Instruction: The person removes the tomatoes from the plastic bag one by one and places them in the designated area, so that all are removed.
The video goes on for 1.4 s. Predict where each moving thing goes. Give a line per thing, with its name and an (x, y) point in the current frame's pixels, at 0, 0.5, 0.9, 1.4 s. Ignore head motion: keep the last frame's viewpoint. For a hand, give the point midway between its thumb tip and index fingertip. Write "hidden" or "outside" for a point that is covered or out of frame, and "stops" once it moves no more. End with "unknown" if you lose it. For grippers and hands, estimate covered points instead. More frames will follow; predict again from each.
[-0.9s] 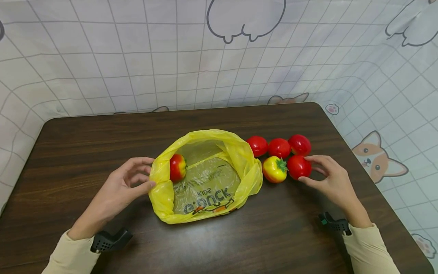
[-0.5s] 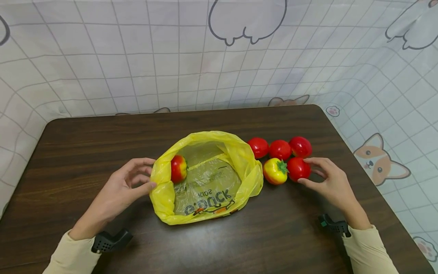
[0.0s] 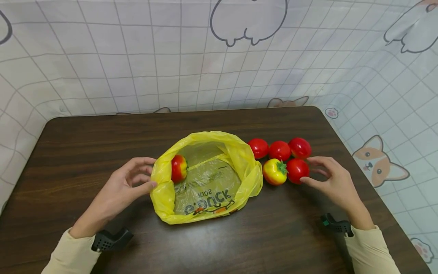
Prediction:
right hand: (299, 168) (300, 161) (284, 156) (257, 147)

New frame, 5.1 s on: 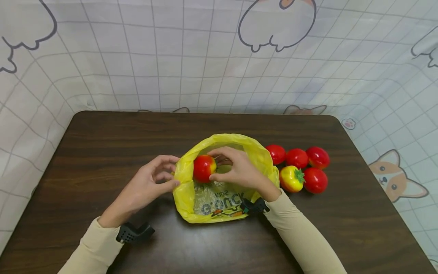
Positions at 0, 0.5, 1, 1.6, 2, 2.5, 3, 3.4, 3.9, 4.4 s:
red tomato with yellow top: (204, 168) (215, 168) (228, 165) (249, 159) (271, 154) (295, 152) (320, 153) (333, 156) (341, 162) (345, 165)
right hand: (209, 166) (220, 166) (233, 164) (256, 158) (276, 154) (301, 153) (324, 154) (336, 158) (344, 163) (348, 168)

